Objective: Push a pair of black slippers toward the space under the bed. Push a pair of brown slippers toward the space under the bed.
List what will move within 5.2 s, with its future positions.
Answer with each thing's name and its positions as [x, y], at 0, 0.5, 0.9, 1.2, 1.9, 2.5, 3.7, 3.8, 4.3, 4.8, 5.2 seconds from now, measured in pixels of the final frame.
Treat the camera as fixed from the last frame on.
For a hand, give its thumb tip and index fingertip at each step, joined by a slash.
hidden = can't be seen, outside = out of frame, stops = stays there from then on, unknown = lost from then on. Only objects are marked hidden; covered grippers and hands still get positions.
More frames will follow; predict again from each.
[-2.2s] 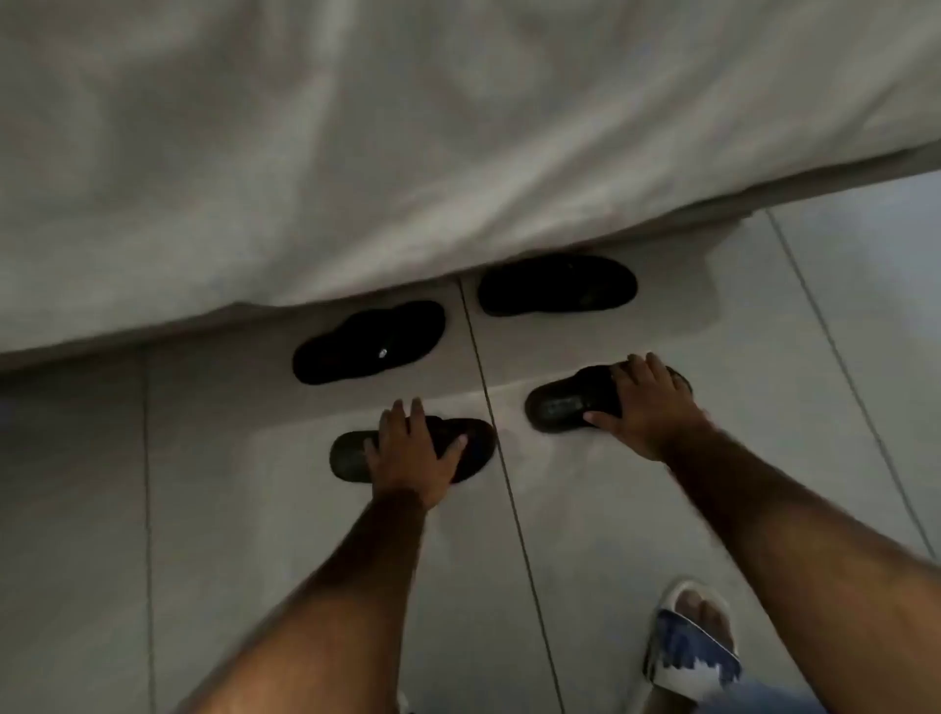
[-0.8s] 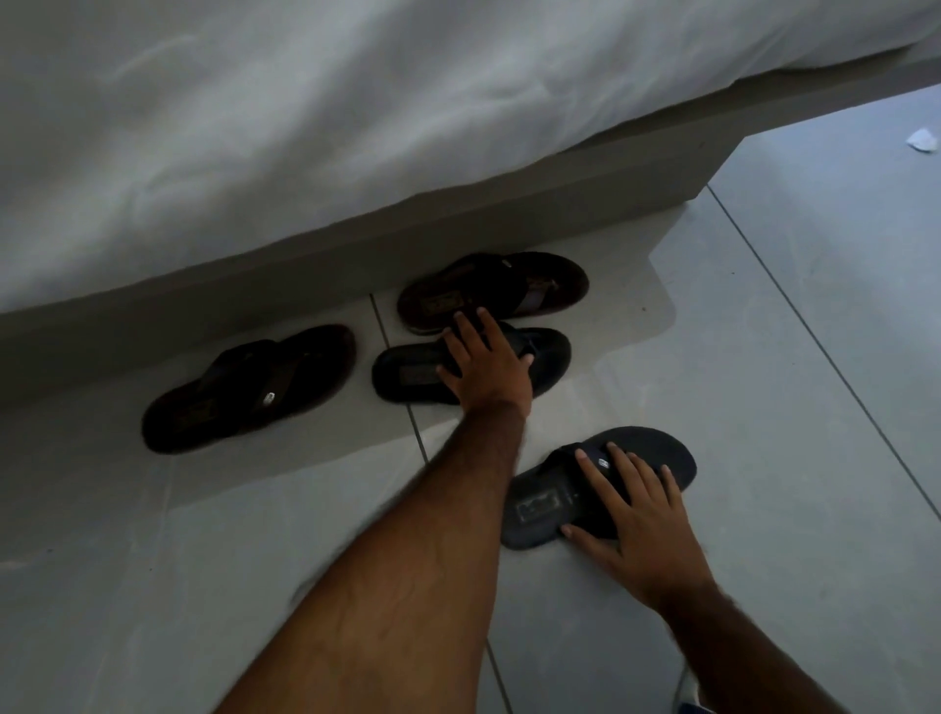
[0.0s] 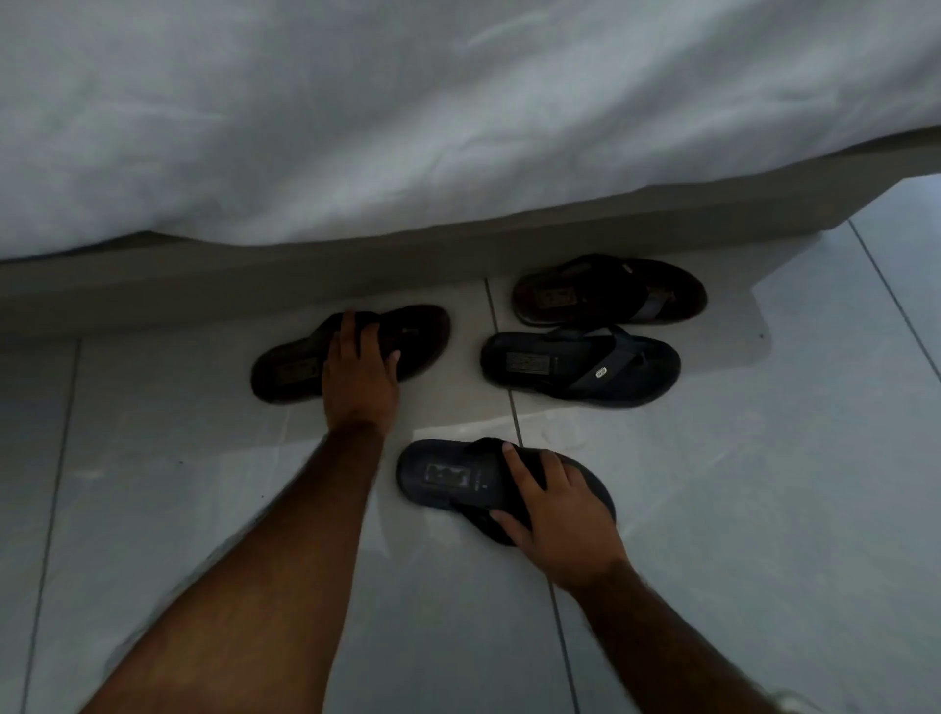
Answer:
black flip-flop slipper: [581, 367] [581, 367] [581, 367] [581, 367] [581, 367] [581, 367] [468, 434] [447, 453] stops
black flip-flop slipper: [504, 492] [432, 468] [370, 422] [353, 398] [404, 398] [425, 401] stops
brown flip-flop slipper: [350, 353] [283, 382] [257, 431] [331, 498] [374, 497] [588, 519] [615, 392] [603, 394] [596, 380] [590, 389] [606, 357]
brown flip-flop slipper: [609, 291] [609, 291] [609, 291] [609, 291] [609, 291] [609, 291] [609, 291] [609, 291] [605, 299] [679, 383] [671, 340]
left hand: [392, 355]/[371, 329] [295, 412]/[303, 370] [264, 465]/[276, 424] [360, 531]/[365, 477] [418, 381]/[400, 346] [530, 382]/[515, 331] [549, 435]/[541, 416] [530, 437]/[526, 420] [652, 411]/[595, 366] [625, 419]/[612, 372] [641, 378]/[626, 334]
right hand: [493, 508]/[511, 439] [479, 438]/[502, 431] [437, 394]/[461, 397] [405, 386]/[430, 370] [408, 563]/[381, 509] [642, 600]/[626, 544] [665, 448]/[636, 391] [658, 420]/[634, 357] [638, 339]/[644, 283] [671, 426]/[672, 390] [678, 384]/[675, 353]

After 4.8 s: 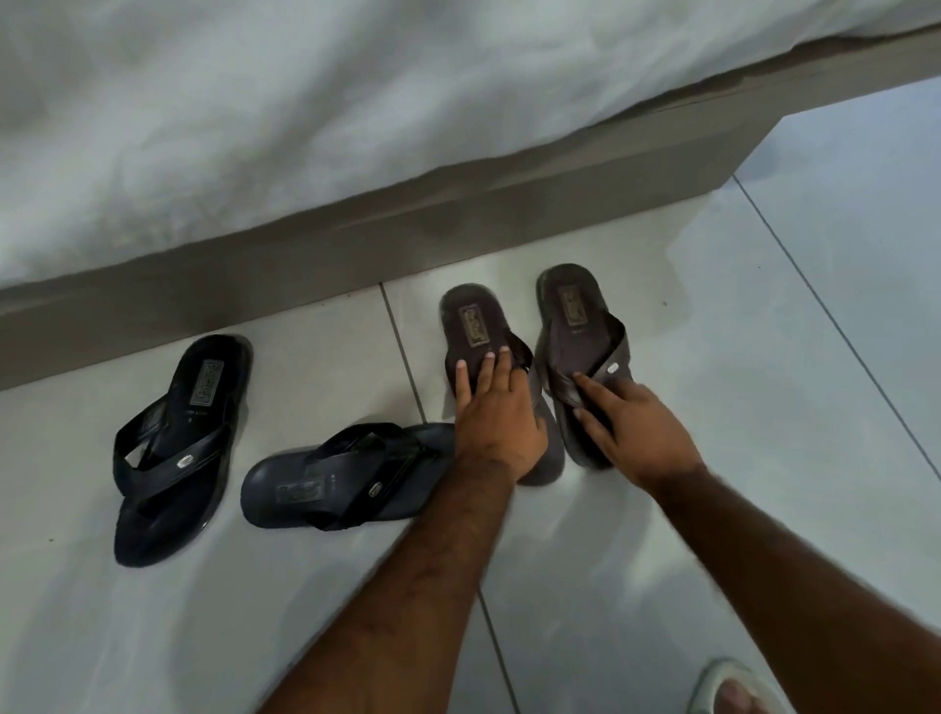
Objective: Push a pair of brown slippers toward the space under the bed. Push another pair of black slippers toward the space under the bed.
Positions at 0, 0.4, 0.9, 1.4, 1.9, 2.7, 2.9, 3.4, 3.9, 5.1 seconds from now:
black flip-flop slipper: [357, 476] [357, 476] [357, 476] [357, 476] [357, 476] [377, 561] [387, 586] [346, 566] [304, 498] [280, 413]
black flip-flop slipper: [181, 449] [181, 449] [181, 449] [181, 449] [181, 449] [197, 448] [228, 438] [302, 394] [302, 391] [361, 392]
brown flip-flop slipper: [498, 383] [512, 347] [522, 348] [540, 393] stops
brown flip-flop slipper: [582, 364] [572, 320] [585, 330] [607, 367] [608, 377] stops
left hand: [534, 409]/[518, 362] [547, 365]/[528, 320] [558, 375]/[539, 326] [577, 423]/[557, 369] [265, 394]/[228, 371] [255, 394]/[205, 416] [265, 387]/[219, 413] [297, 444]/[252, 445] [298, 467]/[248, 452] [307, 415]/[267, 384]
right hand: [580, 410]/[579, 371] [585, 364]/[580, 332] [582, 376]/[593, 342] [595, 416]/[605, 380] [392, 473]/[384, 410] [420, 562]/[394, 500] [429, 599]/[399, 524] [362, 513]/[378, 459] [340, 436]/[314, 391] [345, 428]/[351, 365]

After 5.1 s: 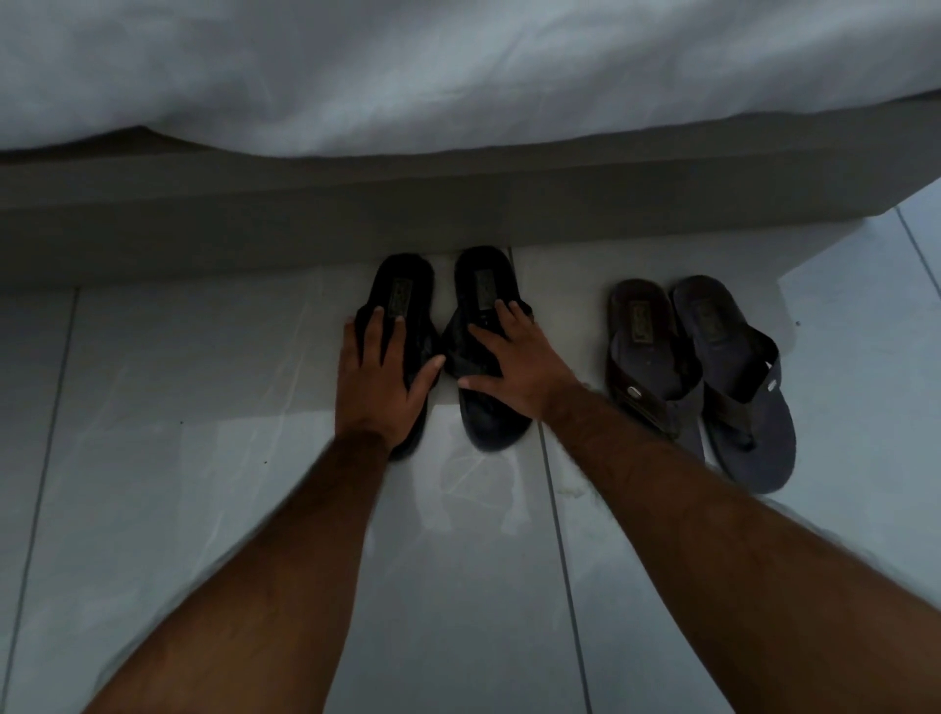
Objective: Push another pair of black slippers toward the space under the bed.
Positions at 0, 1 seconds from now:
black flip-flop slipper: [394, 353] [392, 421]
black flip-flop slipper: [488, 347] [488, 413]
left hand: [434, 358]/[394, 322] [443, 421]/[392, 367]
right hand: [463, 379]/[474, 321] [466, 424]/[481, 353]

